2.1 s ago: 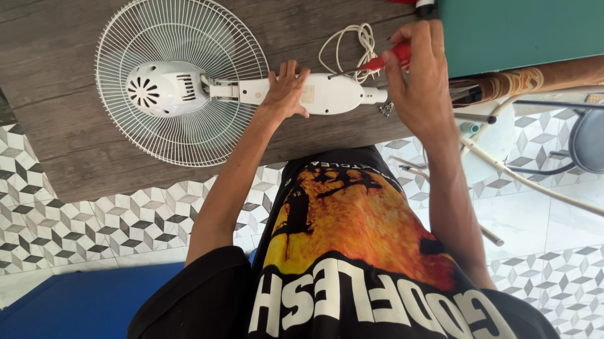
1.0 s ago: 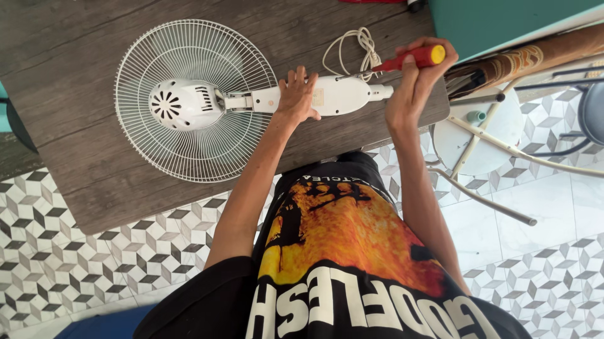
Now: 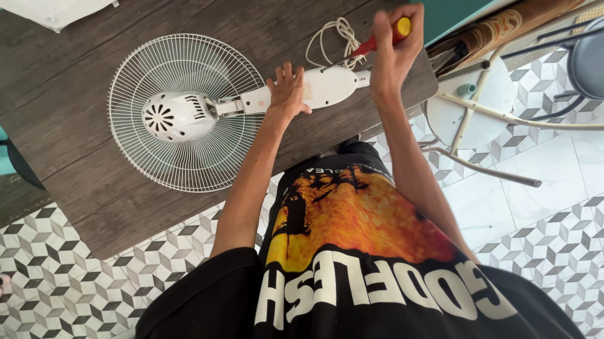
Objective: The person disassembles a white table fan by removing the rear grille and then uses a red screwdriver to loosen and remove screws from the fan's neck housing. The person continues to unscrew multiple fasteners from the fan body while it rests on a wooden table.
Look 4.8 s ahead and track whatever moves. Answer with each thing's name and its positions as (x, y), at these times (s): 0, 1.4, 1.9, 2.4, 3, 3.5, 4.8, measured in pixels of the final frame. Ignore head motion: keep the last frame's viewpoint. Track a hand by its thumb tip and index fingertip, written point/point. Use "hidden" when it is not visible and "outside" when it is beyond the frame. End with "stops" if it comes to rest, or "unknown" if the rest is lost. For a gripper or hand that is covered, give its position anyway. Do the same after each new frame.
red screwdriver with yellow cap: (370, 44) (345, 50) (349, 40) (351, 37) (354, 44) (353, 49) (360, 48)
right hand: (386, 8)/(391, 17) (403, 18)/(370, 25) (365, 19)/(378, 16) outside/(369, 12) (393, 19)/(369, 34) (368, 24)/(388, 29) (369, 42)/(381, 20)

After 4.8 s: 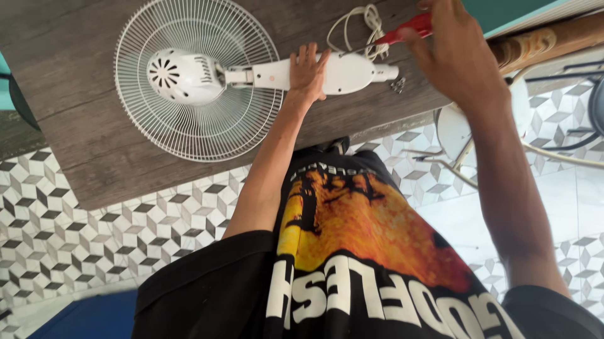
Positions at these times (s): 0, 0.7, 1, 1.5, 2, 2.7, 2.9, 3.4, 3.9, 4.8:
red screwdriver with yellow cap: (394, 36) (389, 20) (404, 19) (397, 23) (397, 25) (400, 25) (421, 39) (402, 88) (388, 105) (385, 102)
left hand: (323, 99)/(328, 48) (320, 99)/(327, 49) (321, 101)/(326, 50) (320, 99)/(326, 49) (320, 98)/(326, 47) (320, 95)/(326, 44) (321, 96)/(326, 45) (325, 94)/(329, 42) (324, 94)/(328, 42) (314, 94)/(313, 34)
right hand: (406, 31)/(424, 9) (400, 5)/(424, 1) (417, 22)/outside (393, 21)/outside (402, 25)/outside (418, 30)/(426, 5) (444, 43)/(459, 25) (420, 96)/(435, 85) (392, 107)/(415, 102) (394, 109)/(406, 95)

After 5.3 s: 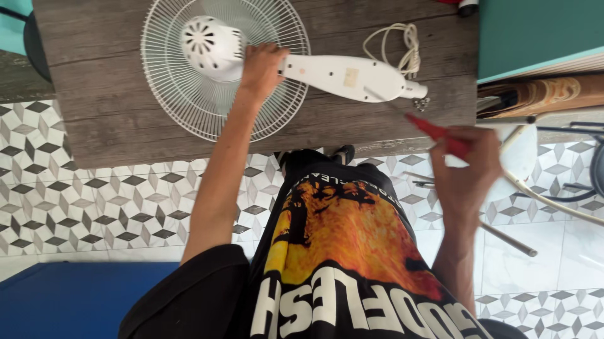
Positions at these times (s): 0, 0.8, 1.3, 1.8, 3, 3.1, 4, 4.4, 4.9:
red screwdriver with yellow cap: (428, 128) (355, 106) (330, 93) (335, 92) (340, 73) (350, 69) (363, 54) (357, 51) (360, 46)
left hand: (282, 80)/(286, 52) (301, 84)/(305, 56) (299, 78)/(304, 57) (296, 77)/(305, 56) (341, 85)/(356, 63) (352, 84)/(366, 63) (359, 69)/(367, 49) (361, 68)/(368, 43) (361, 59)/(368, 39)
right hand: (441, 140)/(454, 134) (369, 115)/(380, 112) (325, 100)/(346, 85) (340, 92)/(365, 99) (329, 84)/(342, 59) (336, 75)/(356, 53) (353, 58)/(380, 55) (350, 63)/(370, 19) (359, 60)/(368, 14)

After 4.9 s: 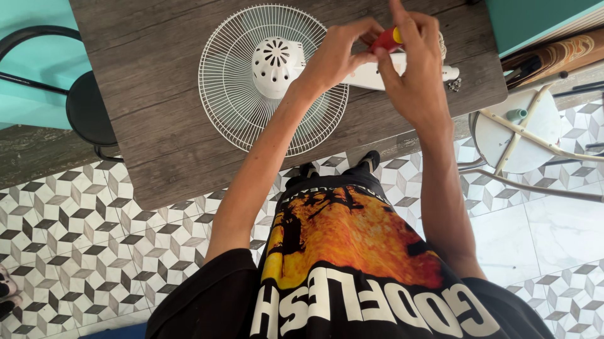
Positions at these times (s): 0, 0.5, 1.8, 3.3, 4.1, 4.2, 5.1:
left hand: (381, 57)/(385, 37) (389, 58)/(388, 36) (382, 64)/(383, 45) (385, 62)/(383, 45) (376, 68)/(380, 47) (381, 67)/(379, 40) (381, 74)/(377, 50)
right hand: (386, 53)/(393, 7) (376, 48)/(386, 8) (377, 55)/(408, 1) (377, 57)/(401, 9) (378, 64)/(400, 6) (371, 56)/(393, 7) (378, 57)/(400, 16)

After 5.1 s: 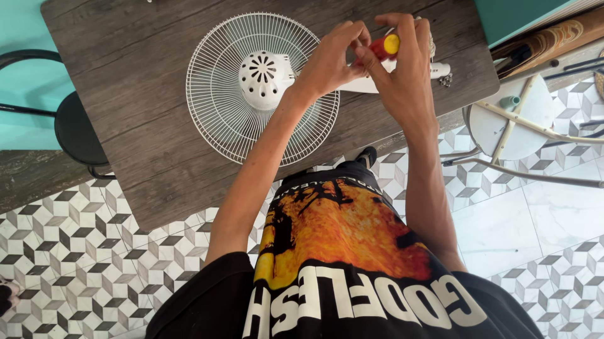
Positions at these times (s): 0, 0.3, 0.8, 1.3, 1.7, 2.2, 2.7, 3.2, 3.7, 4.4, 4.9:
red screwdriver with yellow cap: (377, 50) (378, 51) (375, 49) (376, 48) (375, 46) (372, 49) (377, 48) (375, 52) (410, 44) (458, 88) (442, 98)
left hand: (371, 74)/(365, 50) (373, 65)/(372, 47) (372, 69)/(365, 47) (369, 71)/(362, 45) (368, 66)/(361, 45) (369, 70)/(367, 50) (367, 68)/(369, 47) (366, 71)/(369, 52) (332, 101)/(333, 55) (327, 107)/(326, 80) (357, 116)/(356, 77)
right hand: (365, 59)/(384, 18) (368, 60)/(388, 6) (360, 60)/(373, 14) (370, 50)/(384, 11) (360, 54)/(374, 10) (367, 54)/(377, 11) (374, 48)/outside (369, 51)/(395, 2) (424, 43)/(443, 18) (487, 92)/(511, 77) (452, 98)/(478, 88)

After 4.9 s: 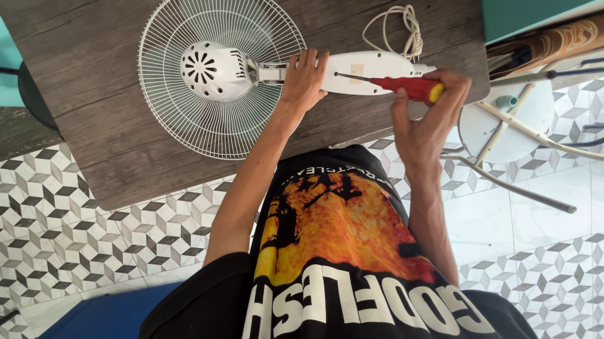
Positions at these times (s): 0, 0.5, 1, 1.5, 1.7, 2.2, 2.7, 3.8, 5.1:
red screwdriver with yellow cap: (394, 85) (390, 87) (393, 89) (397, 91) (387, 90) (400, 90) (394, 88) (384, 84) (406, 57)
left hand: (325, 96)/(324, 53) (324, 93)/(323, 51) (324, 91)/(323, 52) (324, 91)/(323, 52) (324, 90)/(322, 51) (325, 89)/(323, 51) (322, 94)/(322, 52) (322, 90)/(320, 50) (392, 70)/(407, 45)
right hand: (406, 85)/(430, 77) (395, 91)/(428, 90) (402, 101)/(425, 86) (414, 82)/(432, 103) (393, 96)/(413, 100) (416, 91)/(435, 97) (396, 92)/(423, 79) (382, 91)/(407, 84) (406, 60)/(422, 43)

